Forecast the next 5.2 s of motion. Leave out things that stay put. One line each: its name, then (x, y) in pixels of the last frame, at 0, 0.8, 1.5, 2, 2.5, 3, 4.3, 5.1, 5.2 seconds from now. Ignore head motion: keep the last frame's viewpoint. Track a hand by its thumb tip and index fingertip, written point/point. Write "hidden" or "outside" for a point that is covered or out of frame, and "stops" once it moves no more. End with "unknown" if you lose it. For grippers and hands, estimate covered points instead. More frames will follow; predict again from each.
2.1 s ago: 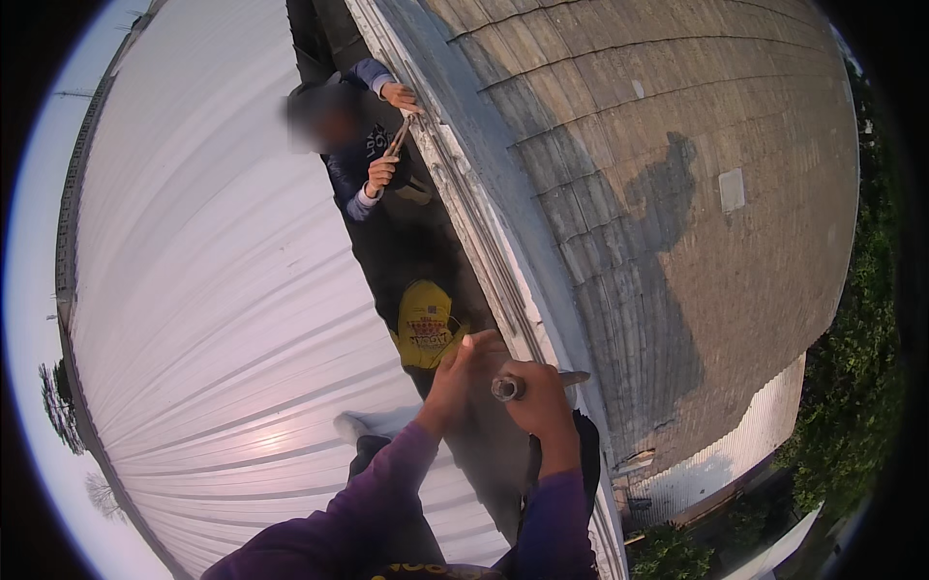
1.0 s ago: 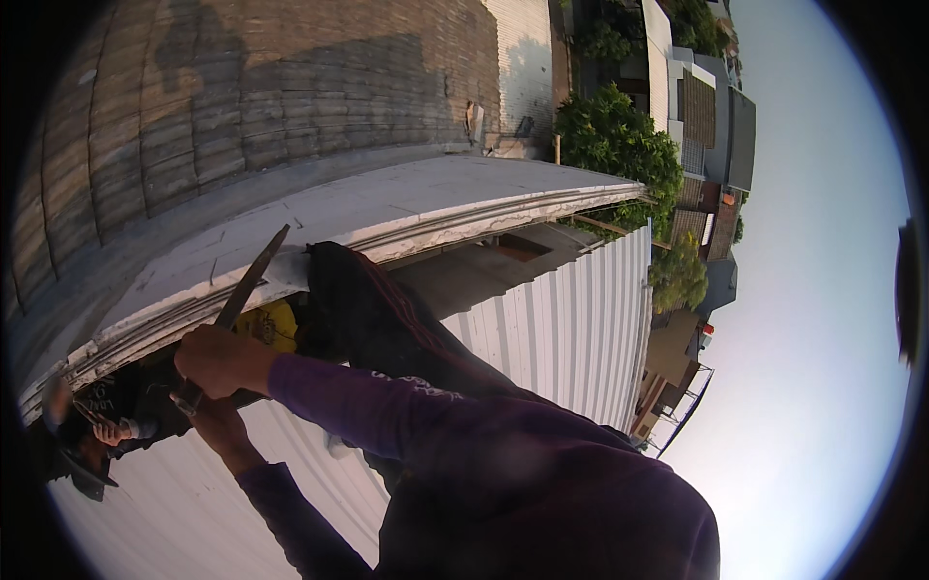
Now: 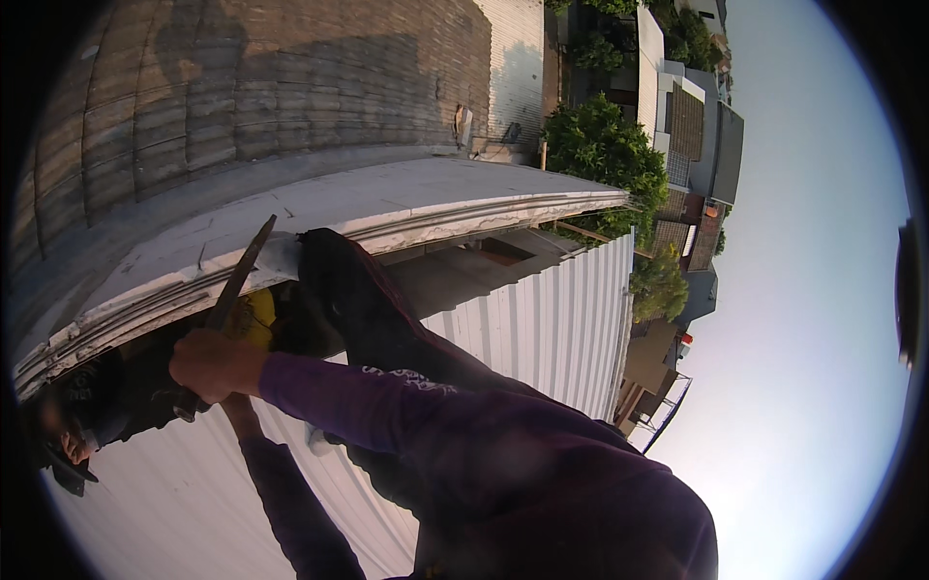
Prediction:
rusty metal pipe bending tool: (221, 315) (221, 319) (201, 338) (199, 350) (212, 375) (175, 328) (147, 268) (198, 236) (198, 238)
short piece of thin wire: hidden (166, 394) (178, 381) (188, 372) (182, 425) (222, 370) hidden hidden hidden
left hand: (225, 364)/(217, 356) (269, 362)/(261, 351) (222, 295)/(215, 298) (198, 310)/(204, 309) (182, 422)/(176, 395) (216, 354)/(224, 343) (169, 308)/(189, 322) (173, 300)/(191, 313) (173, 300)/(191, 313)
right hand: (206, 388)/(202, 383) (222, 379)/(212, 378) (200, 365)/(197, 359) (196, 367)/(192, 364) (215, 394)/(206, 387) (167, 352)/(159, 344) (149, 287)/(140, 279) (200, 257)/(194, 256) (200, 257)/(194, 256)

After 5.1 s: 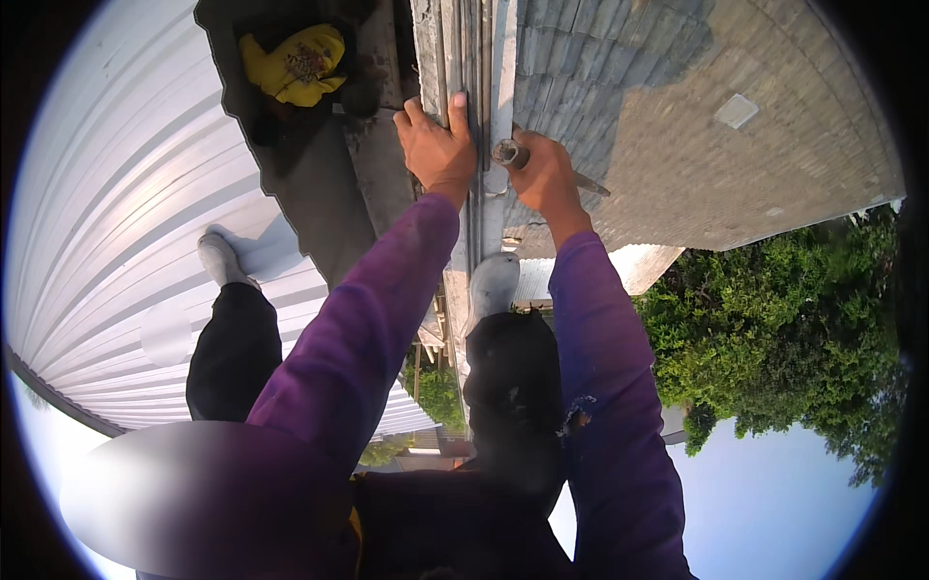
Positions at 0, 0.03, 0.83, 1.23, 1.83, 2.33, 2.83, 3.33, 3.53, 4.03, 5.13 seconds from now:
rusty metal pipe bending tool: (543, 167) (541, 167) (540, 150) (551, 137) (529, 355) (521, 239) (549, 113) (536, 29) (536, 25) (536, 17) (515, 23)
short piece of thin wire: hidden hidden hidden (362, 111) hidden hidden hidden (328, 242) (327, 230) (321, 222) (337, 204)
left hand: (460, 93)/(419, 104) (461, 93)/(419, 103) (461, 85)/(429, 95) (365, 131)/(374, 130) (476, 221)/(508, 204) (534, 220)/(541, 153) (570, 148)/(554, 68) (348, 238)/(402, 219) (343, 229)/(387, 213) (337, 220)/(374, 206) (356, 207)/(386, 195)
right hand: (510, 155)/(513, 140) (511, 155)/(513, 141) (506, 149)/(514, 130) (517, 140)/(534, 112) (471, 330)/(449, 269) (490, 354)/(455, 340) (514, 226)/(544, 164) (520, 128)/(549, 81) (523, 118)/(555, 74) (519, 112)/(553, 66) (482, 97)/(528, 63)

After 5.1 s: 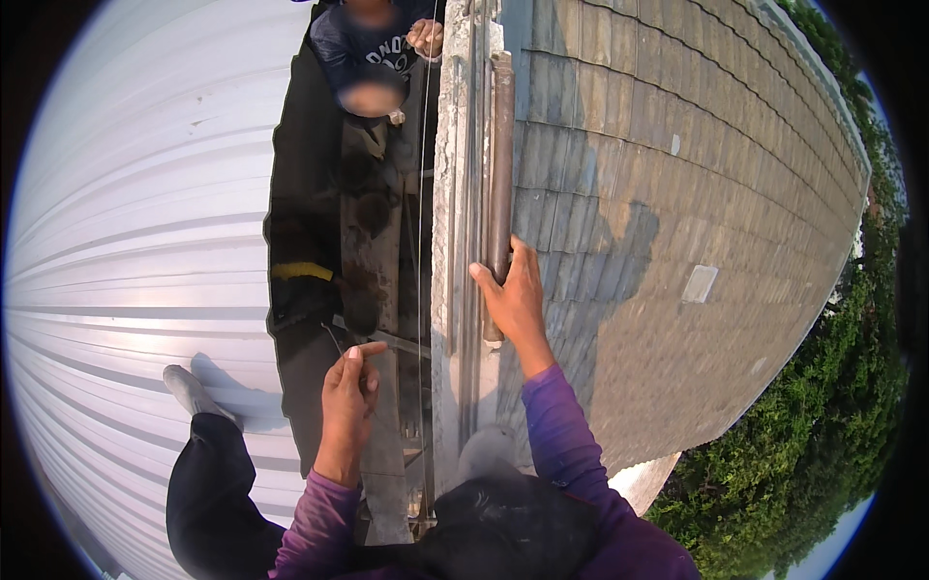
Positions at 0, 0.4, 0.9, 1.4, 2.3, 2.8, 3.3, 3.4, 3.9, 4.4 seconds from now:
rusty metal pipe bending tool: (501, 200) (499, 199) (539, 215) (282, 299) (237, 377) (303, 394) (316, 402) (318, 404) (316, 410) (334, 402)
short piece of thin wire: (335, 341) (319, 342) (308, 337) hidden hidden hidden hidden hidden hidden hidden
left hand: (352, 346)/(382, 348) (337, 346)/(366, 347) (332, 336)/(361, 336) (350, 324)/(343, 323) (225, 352)/(231, 363) (302, 373)/(305, 381) (318, 385)/(321, 392) (321, 388)/(324, 395) (320, 394)/(323, 399) (338, 385)/(339, 391)
right hand: (476, 265)/(512, 237) (489, 241)/(512, 229) (521, 268)/(534, 267) (379, 415)/(385, 373) (473, 311)/(477, 304) (446, 344)/(456, 335) (457, 362)/(467, 338) (457, 360)/(472, 338) (456, 356)/(490, 342) (442, 348)/(456, 348)

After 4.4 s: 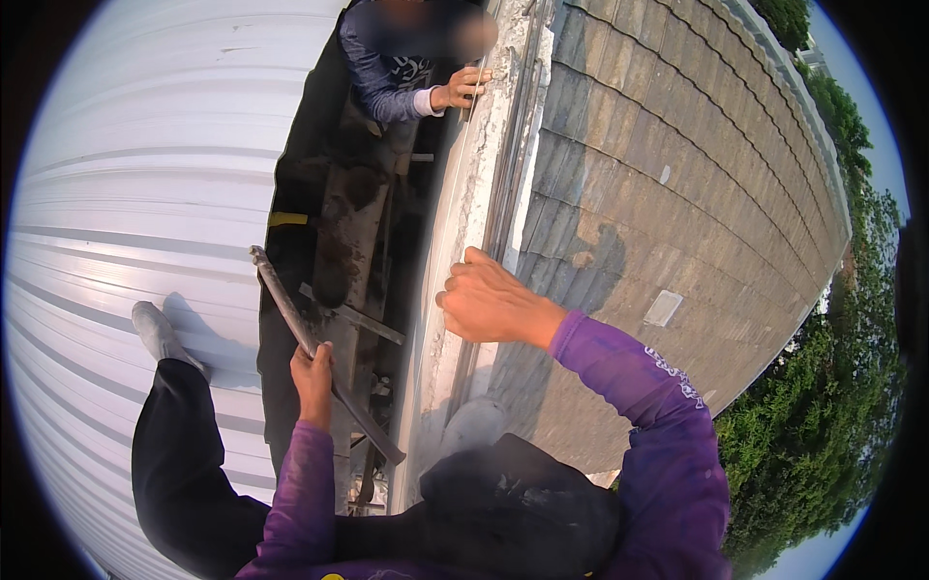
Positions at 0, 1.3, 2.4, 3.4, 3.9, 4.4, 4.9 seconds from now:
rusty metal pipe bending tool: (319, 362) (329, 286) (625, 367) (561, 264) (604, 193) (619, 153) (636, 138)
left hand: (326, 344)/(325, 351) (349, 274)/(345, 279) (509, 418)/(502, 380) (572, 316)/(552, 305) (652, 288)/(614, 268) (517, 249)/(483, 211) (489, 261)/(461, 228)
right hand: (458, 311)/(472, 314) (457, 236)/(457, 201) (752, 335)/(733, 302) (559, 220)/(560, 204) (587, 160)/(584, 123) (603, 150)/(601, 102) (615, 95)/(577, 81)

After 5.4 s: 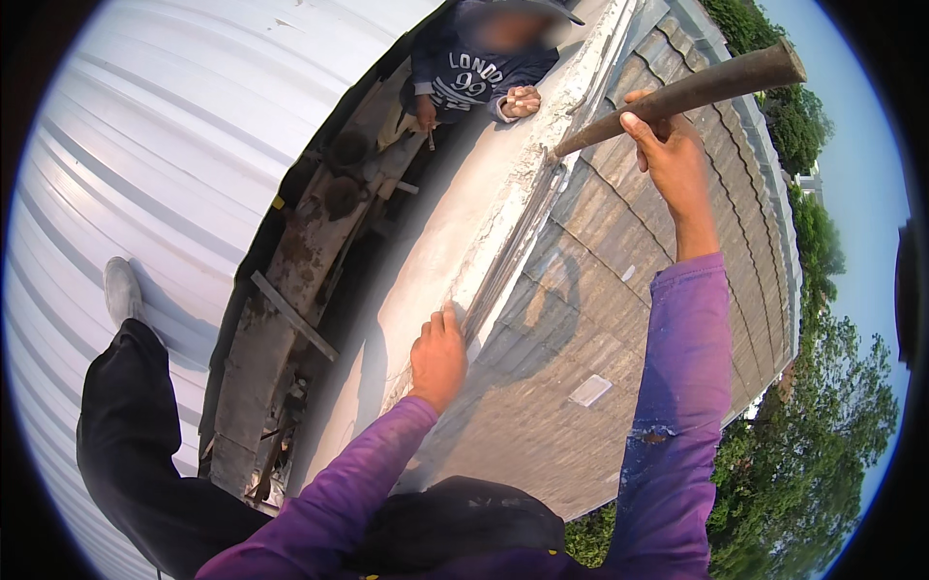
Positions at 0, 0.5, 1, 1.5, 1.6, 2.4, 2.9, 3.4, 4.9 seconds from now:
rusty metal pipe bending tool: (656, 106) (611, 60) (570, 37) (599, 28) (618, 48) (554, 40) (566, 15) (668, 104) (670, 122)
right hand: (621, 115)/(627, 100) (585, 63)/(605, 65) (549, 39)/(583, 35) (577, 18)/(580, 19) (601, 26)/(598, 24) (522, 30)/(526, 21) outside (741, 58)/(735, 78) (737, 91)/(739, 104)

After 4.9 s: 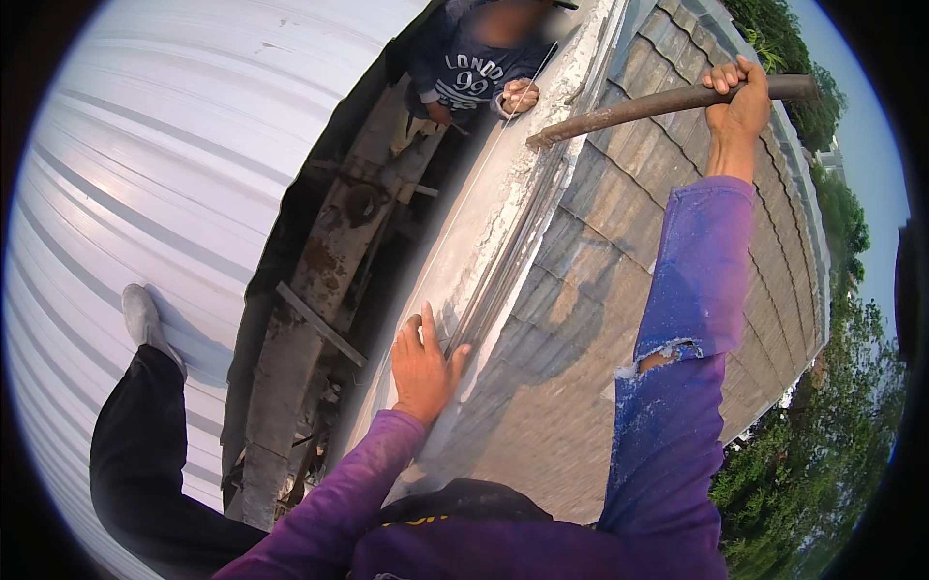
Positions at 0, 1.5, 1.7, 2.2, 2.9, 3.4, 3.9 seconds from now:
rusty metal pipe bending tool: (671, 101) (661, 82) (679, 130) (673, 106) (679, 102) (689, 142) (695, 143)
left hand: (466, 349)/(429, 306) (453, 341)/(433, 319) (453, 337)/(432, 316) (451, 333)/(431, 313) (451, 333)/(431, 312) (451, 330)/(431, 314) (451, 324)/(431, 317)
right hand: (739, 59)/(743, 73) (716, 24)/(726, 47) (738, 88)/(746, 124) (741, 60)/(745, 78) (742, 56)/(746, 74) (760, 116)/(760, 134) (760, 125)/(757, 140)

